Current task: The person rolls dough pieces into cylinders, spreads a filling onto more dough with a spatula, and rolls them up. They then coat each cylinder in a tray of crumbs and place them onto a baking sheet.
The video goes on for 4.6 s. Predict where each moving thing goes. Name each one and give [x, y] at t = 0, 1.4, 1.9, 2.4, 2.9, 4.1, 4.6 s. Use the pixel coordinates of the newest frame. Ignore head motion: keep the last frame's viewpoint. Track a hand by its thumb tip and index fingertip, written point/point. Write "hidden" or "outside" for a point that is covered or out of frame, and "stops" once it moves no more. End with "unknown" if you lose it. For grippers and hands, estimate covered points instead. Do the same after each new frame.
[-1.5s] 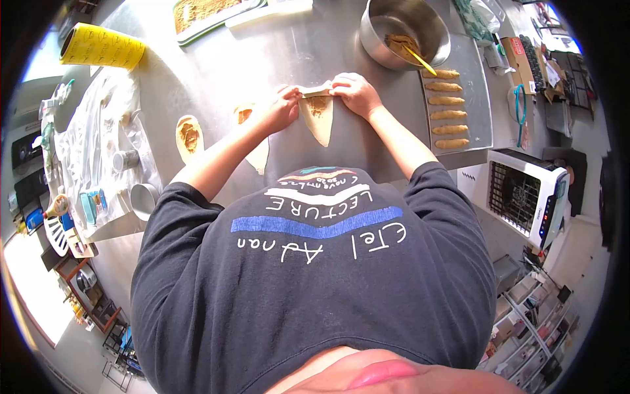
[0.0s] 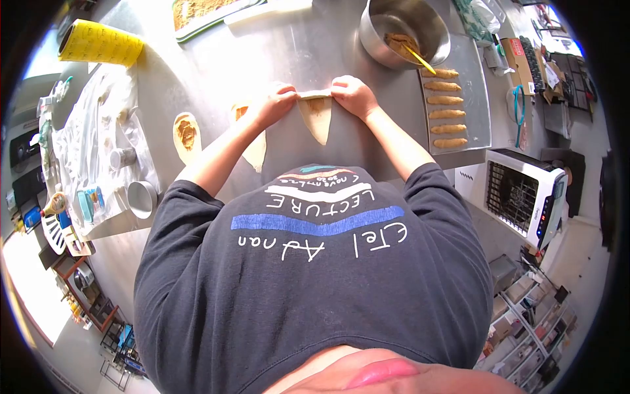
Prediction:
filled dough piece: [316, 110] [315, 116] [316, 120] [317, 123] [319, 126] [321, 134] [322, 142]
left hand: [292, 102]/[297, 99] [297, 99]/[299, 92] [303, 110]/[306, 104] [305, 119]/[308, 112] [310, 124]/[311, 117] [306, 132]/[307, 125] [310, 147]/[313, 135]
right hand: [334, 94]/[334, 95] [329, 100]/[320, 92] [328, 107]/[320, 100] [328, 113]/[322, 109] [329, 119]/[324, 115] [335, 132]/[329, 123] [336, 141]/[330, 133]

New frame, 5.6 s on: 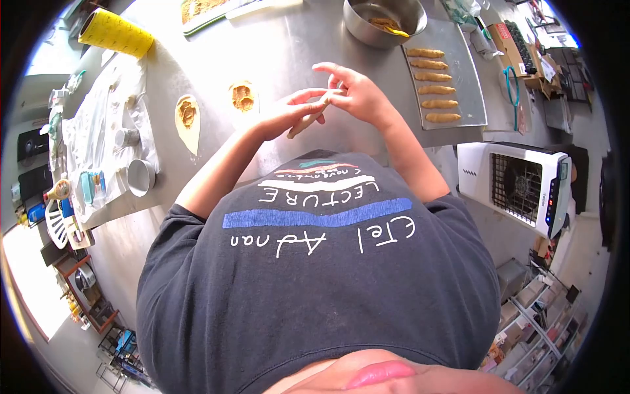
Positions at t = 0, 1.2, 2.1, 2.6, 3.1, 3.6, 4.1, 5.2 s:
filled dough piece: [311, 117] [271, 124] [174, 143] [164, 131] [171, 126] [172, 112] [187, 63] [196, 23]
left hand: [324, 103]/[328, 104] [260, 111]/[296, 112] [158, 125]/[187, 127] [157, 135]/[170, 115] [172, 118]/[179, 112] [161, 109]/[166, 101] [191, 67]/[188, 54] [174, 56]/[168, 56]
right hand: [329, 100]/[316, 74] [305, 95]/[303, 90] [189, 101]/[173, 82] [187, 94]/[179, 71] [176, 136]/[168, 136] [189, 122]/[183, 122] [209, 101]/[199, 87] [314, 87]/[316, 73]

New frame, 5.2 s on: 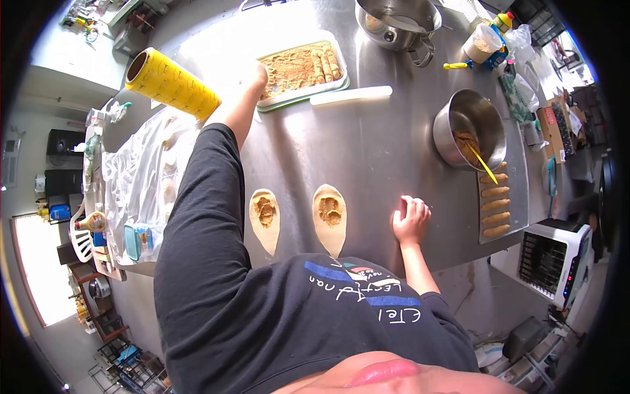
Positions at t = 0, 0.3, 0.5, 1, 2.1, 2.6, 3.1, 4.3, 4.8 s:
filled dough piece: [264, 87] [264, 90] [264, 87] [265, 86] [283, 80] [296, 74] [303, 78] [273, 76] [283, 77]
left hand: [238, 121]/[231, 120] [267, 94]/[260, 91] [264, 88]/[258, 83] [262, 88]/[259, 90] [282, 66]/[282, 71] [290, 63]/[294, 66] [304, 71]/[306, 70] [288, 77]/[278, 61] [286, 63]/[284, 68]

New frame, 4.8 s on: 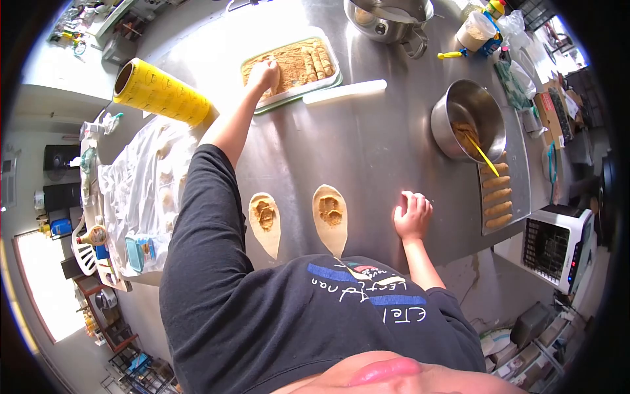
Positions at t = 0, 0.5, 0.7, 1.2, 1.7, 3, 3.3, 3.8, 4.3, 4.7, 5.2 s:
filled dough piece: [274, 77] [285, 75] [283, 74] [283, 75] [296, 72] [261, 81] [262, 82] [294, 72] [303, 72] stops
left hand: [276, 63]/[274, 68] [282, 67]/[284, 60] [281, 60]/[281, 54] [282, 55]/[277, 55] [298, 66]/[300, 63] [264, 85]/[264, 82] [261, 75]/[258, 74] [288, 67]/[289, 68] [294, 50]/[296, 44] [262, 32]/[286, 26] [199, 26]/[231, 5]

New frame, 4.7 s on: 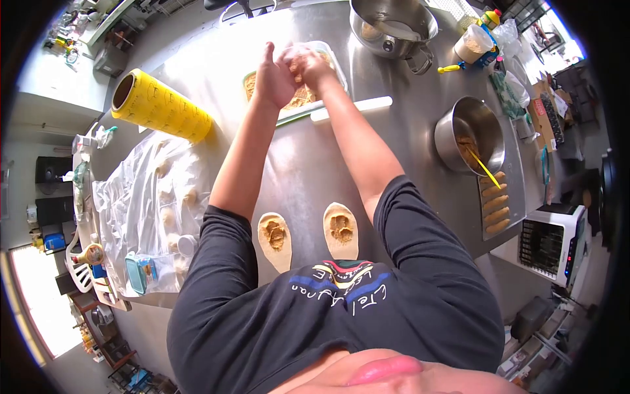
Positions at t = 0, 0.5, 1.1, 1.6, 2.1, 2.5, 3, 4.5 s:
left hand: [276, 47]/[299, 42] [225, 39]/[259, 18] [317, 254]/[332, 227] [312, 197]/[314, 180] [333, 208]/[333, 206] [333, 203]/[333, 199] [328, 212]/[334, 200] [320, 253]/[324, 230]
right hand: [288, 59]/[290, 47] [207, 104]/[191, 2] [263, 352]/[235, 343] [349, 226]/[346, 204] [349, 214]/[341, 208] [344, 210]/[339, 204] [351, 213]/[345, 208] [369, 233]/[358, 225]

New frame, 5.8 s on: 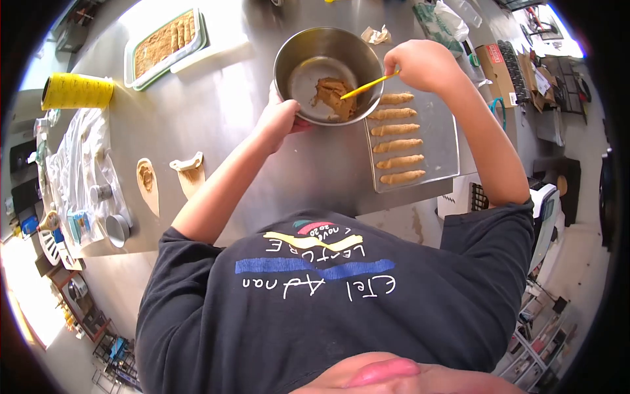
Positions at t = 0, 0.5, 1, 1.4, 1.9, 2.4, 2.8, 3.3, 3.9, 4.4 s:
steel pot: [328, 77] [319, 115] stops
yellow spatula: [364, 88] [349, 136] [344, 140] [332, 140] [257, 161] [203, 183] [196, 177] [200, 180] [199, 173] [158, 185]
left hand: [295, 106]/[286, 87] [267, 144]/[264, 121] [275, 153]/[300, 148] [270, 158]/[296, 148] [215, 207]/[236, 195] [149, 235]/[163, 223] [140, 232]/[153, 222] [141, 227]/[153, 218] [142, 226]/[155, 217] [146, 232]/[157, 223]
right hand: [408, 71]/[397, 71] [386, 117]/[372, 118] [369, 125]/[362, 128] [368, 128]/[353, 128] [290, 177]/[275, 171] [217, 194]/[211, 192] [210, 193]/[205, 189] [211, 196]/[206, 192] [211, 195]/[204, 188] [171, 196]/[164, 193]

